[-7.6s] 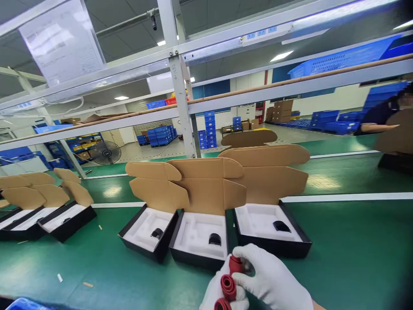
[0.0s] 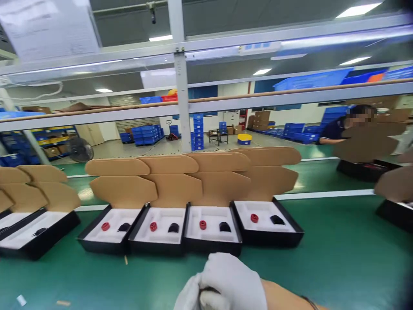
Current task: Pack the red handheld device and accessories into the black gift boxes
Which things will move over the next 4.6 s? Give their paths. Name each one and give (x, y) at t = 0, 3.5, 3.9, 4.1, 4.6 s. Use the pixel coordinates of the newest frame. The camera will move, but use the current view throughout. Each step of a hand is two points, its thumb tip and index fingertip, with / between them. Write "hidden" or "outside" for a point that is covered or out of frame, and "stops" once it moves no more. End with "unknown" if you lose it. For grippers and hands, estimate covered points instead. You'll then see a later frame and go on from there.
bunch of red rings: hidden hidden outside outside (19, 305)

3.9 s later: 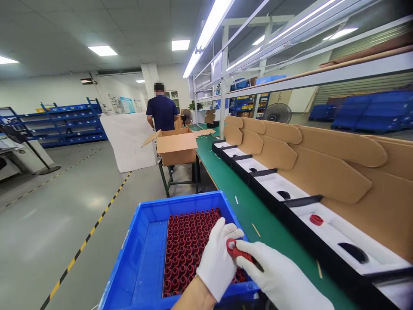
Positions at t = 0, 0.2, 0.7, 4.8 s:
bunch of red rings: (237, 251) (269, 265) (301, 238) hidden
right hand: (242, 255)/(234, 249) (259, 260)/(253, 254) (302, 247)/(306, 238) unknown

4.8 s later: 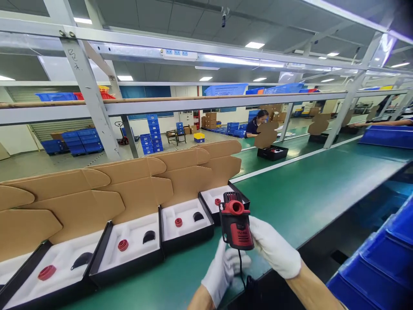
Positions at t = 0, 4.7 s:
red and black corded device: (236, 222) (220, 158)
right hand: (242, 219)/(228, 217) (214, 213)/(204, 213)

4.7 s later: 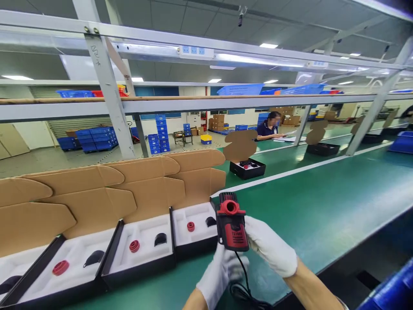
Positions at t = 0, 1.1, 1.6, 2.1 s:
red and black corded device: (231, 224) (196, 213) (197, 214) (203, 209)
left hand: (221, 238)/(244, 255) (208, 256)/(209, 251) (200, 241)/(192, 220) (206, 207)/(202, 209)
right hand: (238, 222)/(224, 221) (213, 237)/(201, 243) (206, 229)/(203, 228) (204, 218)/(200, 218)

